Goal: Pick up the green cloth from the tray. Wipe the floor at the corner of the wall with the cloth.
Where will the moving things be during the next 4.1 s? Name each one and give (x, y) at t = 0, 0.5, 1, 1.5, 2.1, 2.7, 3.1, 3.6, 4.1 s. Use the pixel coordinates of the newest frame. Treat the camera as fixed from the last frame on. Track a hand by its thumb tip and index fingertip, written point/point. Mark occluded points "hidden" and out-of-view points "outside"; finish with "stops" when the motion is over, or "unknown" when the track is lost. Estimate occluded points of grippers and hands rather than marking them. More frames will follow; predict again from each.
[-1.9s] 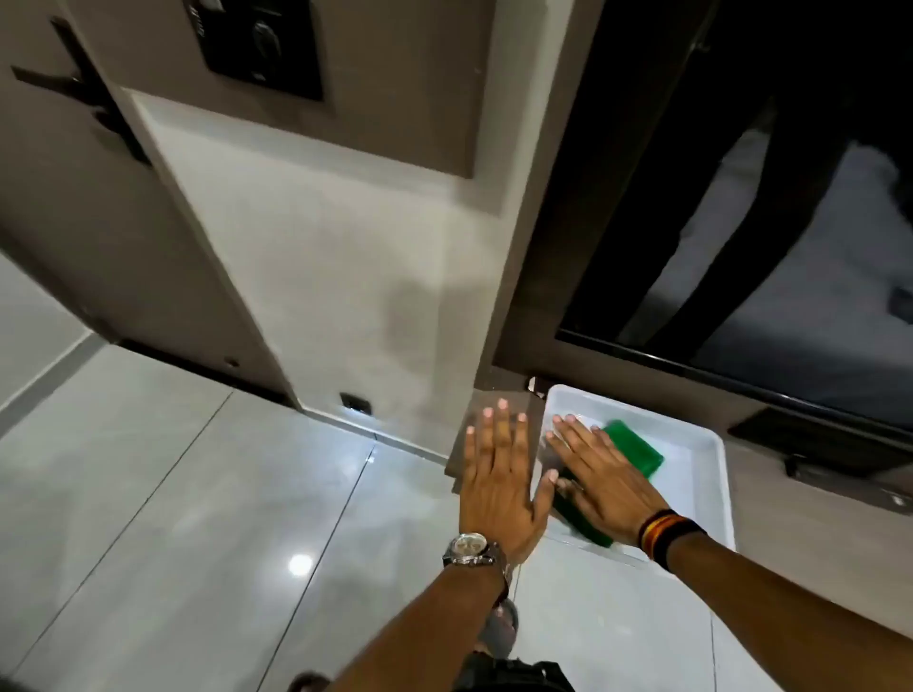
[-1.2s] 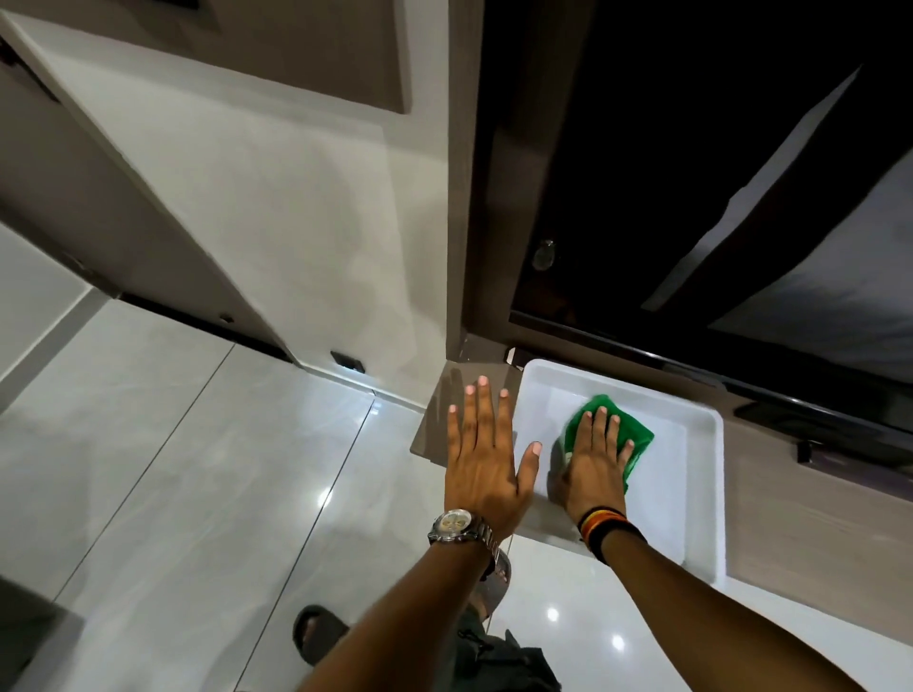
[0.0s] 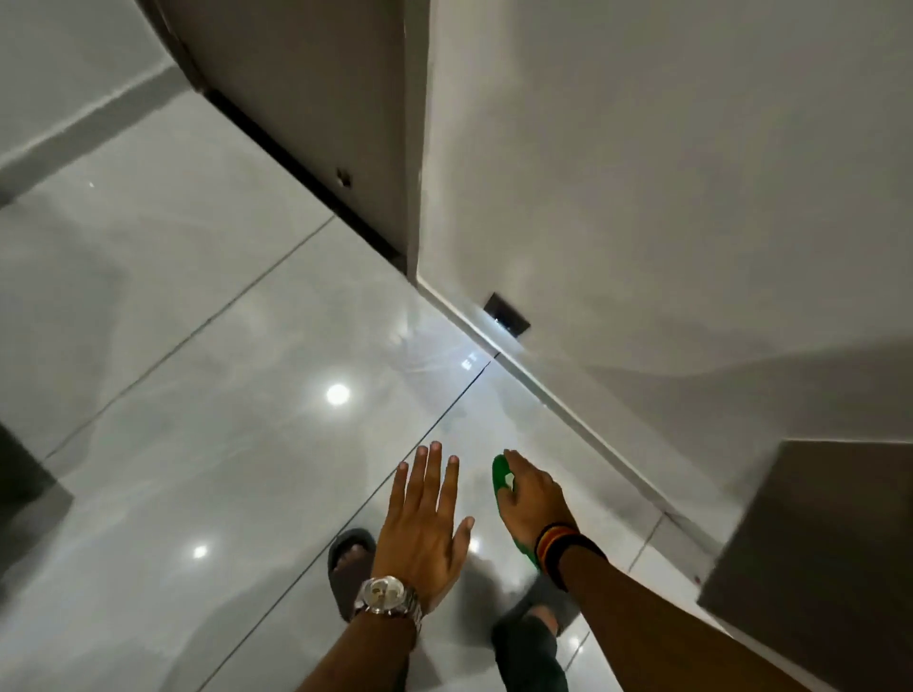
green cloth: (505, 485) (483, 423) (500, 431) (509, 398) (536, 414) (501, 383) (480, 364) (507, 387) (486, 375)
left hand: (471, 519)/(455, 460) (459, 433)/(451, 403) (445, 382)/(432, 356) (445, 383)/(432, 356) (446, 384)/(431, 356) (429, 372)/(414, 352) (429, 372)/(413, 350) (429, 372)/(413, 351) (409, 357)/(395, 334)
right hand: (503, 483)/(511, 449) (489, 461)/(479, 433) (488, 441)/(496, 414) (487, 398)/(499, 376) (522, 419)/(523, 397) (487, 390)/(489, 368) (470, 369)/(469, 350) (490, 392)/(491, 371) (470, 373)/(473, 353)

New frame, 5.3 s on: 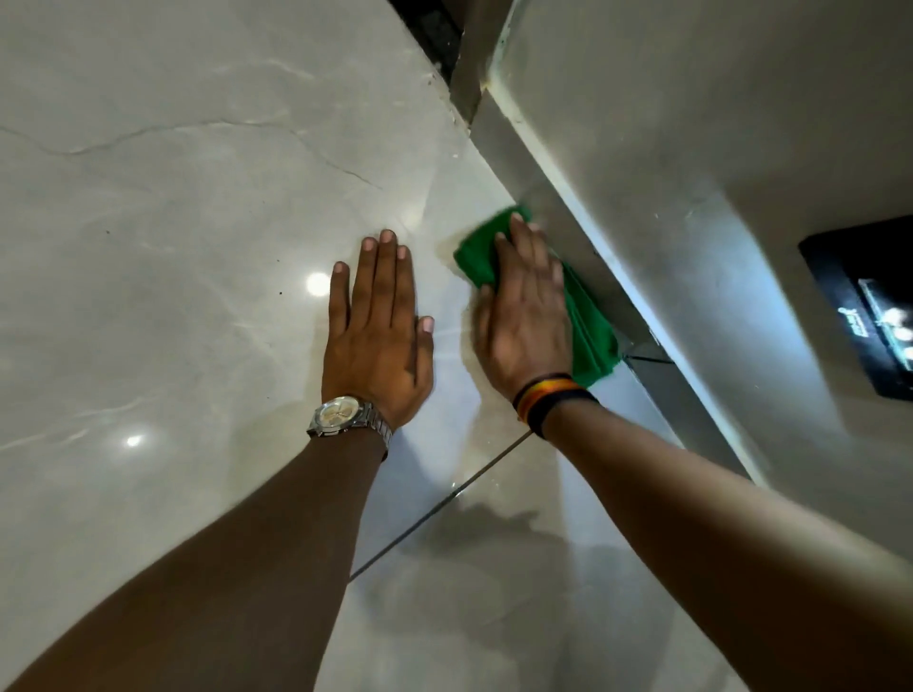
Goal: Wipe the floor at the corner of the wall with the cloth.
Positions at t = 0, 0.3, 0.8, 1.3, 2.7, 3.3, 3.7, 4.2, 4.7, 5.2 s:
green cloth: (536, 297) (483, 217) (452, 171) (510, 244) (528, 281) (505, 268) (466, 215) (587, 386) (695, 526) (548, 335)
left hand: (417, 311)/(391, 244) (417, 314)/(393, 243) (419, 315)/(393, 246) (415, 313)/(388, 243) (416, 313)/(392, 243) (418, 315)/(393, 244) (418, 316)/(393, 245) (435, 354)/(404, 295) (472, 402)/(437, 345) (471, 403)/(442, 342)
right hand: (487, 284)/(502, 234) (442, 209)/(447, 164) (410, 158)/(416, 112) (465, 239)/(470, 194) (484, 286)/(475, 231) (476, 262)/(469, 214) (431, 207)/(433, 147) (550, 372)/(551, 332) (659, 518)/(660, 476) (506, 319)/(522, 277)

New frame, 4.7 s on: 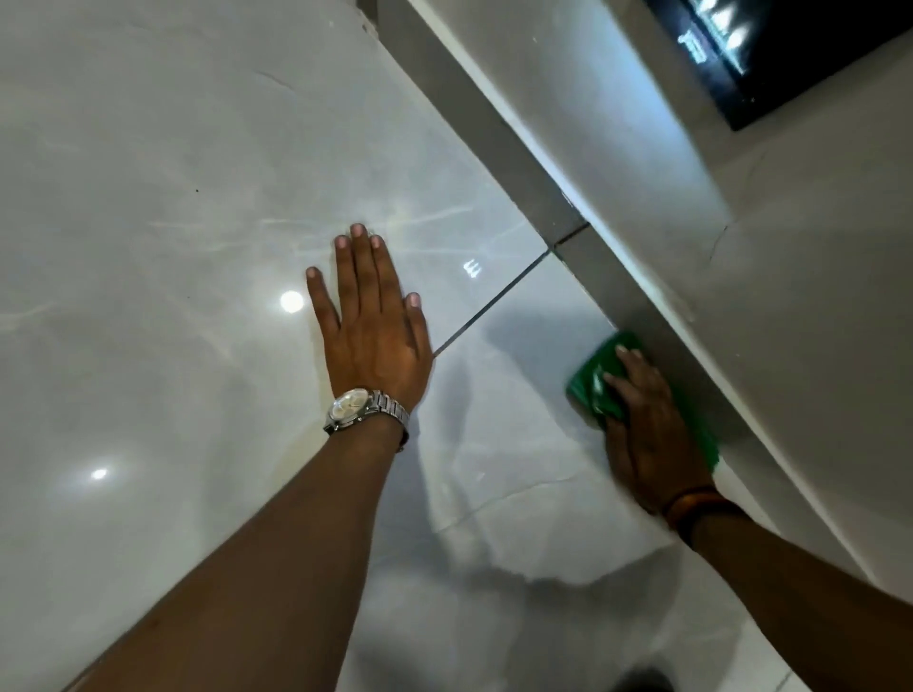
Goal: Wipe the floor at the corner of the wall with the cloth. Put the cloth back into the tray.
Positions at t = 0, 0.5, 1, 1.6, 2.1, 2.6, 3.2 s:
green cloth: (639, 407) (474, 227) (545, 412) hidden hidden hidden hidden
left hand: (402, 294)/(361, 237) (401, 293)/(366, 233) (357, 416)/(349, 345) unknown
right hand: (604, 404)/(602, 366) (428, 208)/(443, 170) (525, 426)/(514, 363) unknown

